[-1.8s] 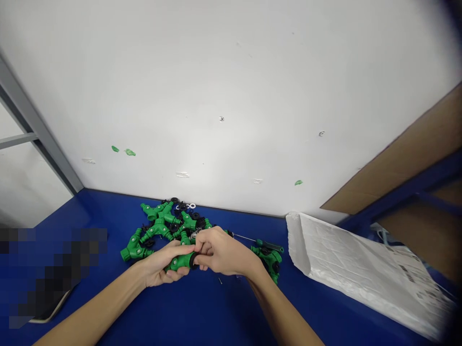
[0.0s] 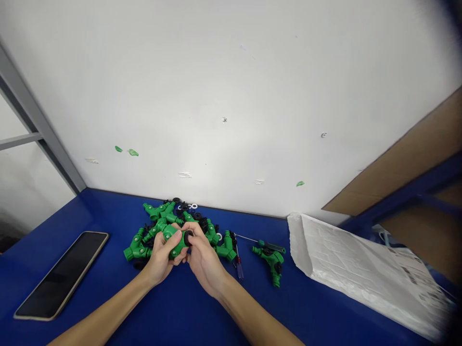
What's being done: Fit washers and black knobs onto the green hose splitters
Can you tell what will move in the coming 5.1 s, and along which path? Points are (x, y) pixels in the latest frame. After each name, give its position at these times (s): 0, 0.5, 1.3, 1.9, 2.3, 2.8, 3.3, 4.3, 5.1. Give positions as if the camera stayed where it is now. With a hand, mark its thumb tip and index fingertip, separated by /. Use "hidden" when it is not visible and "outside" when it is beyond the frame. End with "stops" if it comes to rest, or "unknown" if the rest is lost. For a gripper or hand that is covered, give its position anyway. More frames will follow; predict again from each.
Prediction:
green hose splitter: (175, 241) (175, 242) (175, 242) (176, 244) (184, 253) (183, 251) (183, 258) (180, 245) (179, 244)
left hand: (182, 230)/(182, 242) (182, 229)/(180, 244) (182, 229)/(180, 242) (186, 229)/(185, 241) (194, 239)/(190, 247) (193, 236)/(189, 250) (194, 240)/(188, 251) (186, 234)/(185, 241) (187, 231)/(185, 239)
right hand: (186, 237)/(183, 233) (186, 242)/(184, 233) (184, 238)/(182, 236) (186, 241)/(186, 238) (196, 256)/(194, 255) (199, 252)/(207, 259) (194, 262)/(204, 266) (191, 248)/(193, 240) (191, 245)/(189, 240)

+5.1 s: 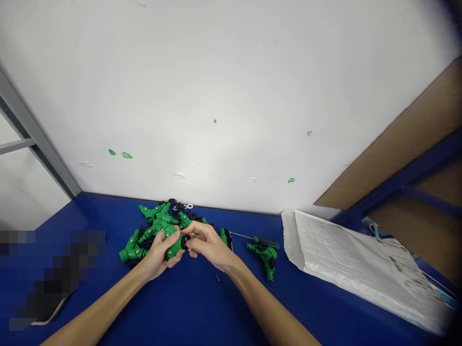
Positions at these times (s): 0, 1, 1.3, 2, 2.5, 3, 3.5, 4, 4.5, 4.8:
green hose splitter: (173, 243) (180, 248) (184, 244) (151, 234) (147, 234) (169, 254) (180, 273) stops
small black knob: hidden hidden hidden hidden (212, 223) (209, 223) (201, 241) (189, 252) stops
left hand: (181, 230)/(180, 238) (177, 228)/(190, 238) (183, 230)/(193, 229) (155, 215)/(161, 220) (151, 214)/(158, 220) (175, 237)/(182, 245) (185, 250)/(196, 254) (182, 241)/(192, 247) (184, 243)/(194, 247) (183, 246)/(191, 243)
right hand: (186, 243)/(184, 238) (212, 257)/(217, 267) (215, 252)/(219, 263) (224, 239)/(222, 245) (212, 224)/(209, 222) (211, 221)/(209, 214) (201, 247)/(197, 239) (192, 256)/(187, 250) (188, 260)/(182, 256) (187, 260)/(189, 264)

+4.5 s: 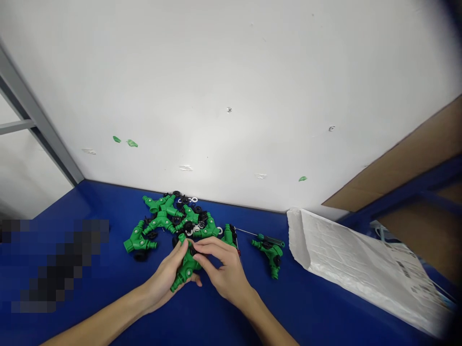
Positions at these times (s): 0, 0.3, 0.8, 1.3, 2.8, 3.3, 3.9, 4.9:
small black knob: (193, 249) (194, 249) (196, 250) (196, 258) (194, 259) hidden hidden hidden
left hand: (191, 238)/(201, 242) (190, 241)/(197, 237) (195, 242)/(201, 250) (196, 249)/(197, 258) (204, 263)/(198, 253) (202, 270)/(199, 261) (208, 276)/(198, 267) (203, 264)/(194, 262)
right hand: (195, 256)/(189, 251) (194, 255)/(196, 260) (192, 265)/(191, 239) (193, 266)/(188, 256) (194, 249)/(193, 261) (192, 254)/(201, 265) (193, 263)/(204, 272) (190, 261)/(197, 262)

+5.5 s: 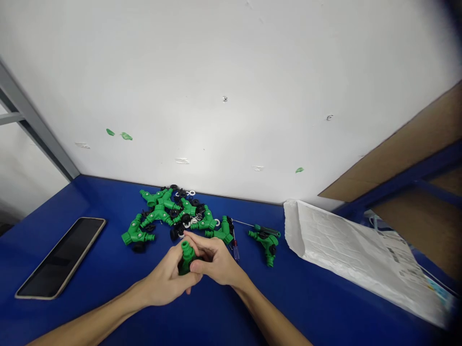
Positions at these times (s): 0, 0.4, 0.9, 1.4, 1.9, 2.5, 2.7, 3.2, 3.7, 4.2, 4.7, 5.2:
green hose splitter: (187, 258) (187, 259) (189, 261) (182, 251) (184, 248) (190, 259) (190, 260) (186, 263) (186, 264) (185, 266) (185, 268) (182, 253)
small black knob: hidden hidden (200, 261) (191, 251) (194, 240) (199, 240) (199, 240) (196, 242) (197, 245) (196, 248) (194, 249) (189, 235)
left hand: (204, 269)/(197, 264) (206, 272)/(199, 264) (205, 276)/(203, 264) (195, 259)/(195, 251) (195, 246)/(197, 234) (195, 238)/(198, 235) (196, 237)/(198, 241) (192, 235)/(198, 245) (191, 237)/(200, 249) (191, 240)/(198, 249) (191, 240)/(200, 247) (187, 226)/(194, 239)
right hand: (191, 268)/(182, 231) (194, 270)/(183, 232) (193, 278)/(182, 236) (193, 259)/(191, 234) (197, 242)/(188, 232) (201, 238)/(197, 241) (201, 238)/(198, 243) (197, 246)/(195, 244) (197, 248)/(197, 254) (196, 250)/(199, 260) (196, 251)/(198, 261) (208, 228)/(204, 237)

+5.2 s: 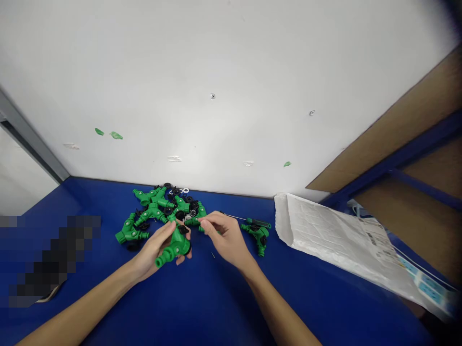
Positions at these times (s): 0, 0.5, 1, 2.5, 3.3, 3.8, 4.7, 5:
green hose splitter: (175, 247) (171, 250) (174, 253) (170, 244) (179, 260) (179, 259) (180, 262) (180, 263)
small black knob: (183, 230) (178, 234) (182, 237) (178, 227) (189, 246) stops
small metal screw: (213, 255) (211, 256) (202, 234) (197, 232) (191, 241) stops
left hand: (180, 222)/(187, 234) (178, 223)/(185, 234) (183, 227)/(189, 237) (177, 221)/(186, 230) (190, 236)/(196, 251) (189, 235)/(195, 248) stops
right hand: (201, 222)/(197, 231) (215, 254)/(213, 261) (207, 235)/(200, 239) (198, 230)/(202, 234) (193, 242)/(188, 247) (194, 242)/(190, 245) (196, 245)/(189, 250) (192, 251)/(189, 242)

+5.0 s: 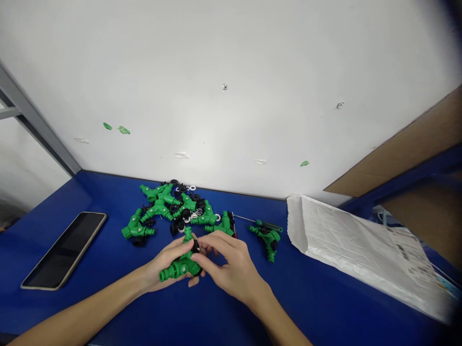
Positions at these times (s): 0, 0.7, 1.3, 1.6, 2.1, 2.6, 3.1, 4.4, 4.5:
green hose splitter: (184, 264) (185, 263) (184, 263) (185, 263) (184, 263) (183, 262) (181, 257) stops
screwdriver with clear and red handle: (235, 228) (235, 228) (235, 228) (235, 228) (235, 228) (235, 228) (250, 233) (229, 239) (228, 240)
left hand: (196, 238)/(202, 248) (196, 237)/(201, 249) (196, 238)/(202, 251) (195, 236)/(201, 250) (196, 237)/(202, 249) (195, 236)/(199, 251) (192, 232)/(197, 245) (191, 230)/(195, 242) (191, 229)/(194, 242)
right hand: (197, 253)/(195, 244) (203, 251)/(192, 251) (203, 251)/(194, 246) (199, 245)/(195, 249) (201, 250)/(195, 247) (227, 233)/(231, 240) (256, 237)/(254, 239) (249, 244)/(241, 235) (249, 244)/(238, 238)

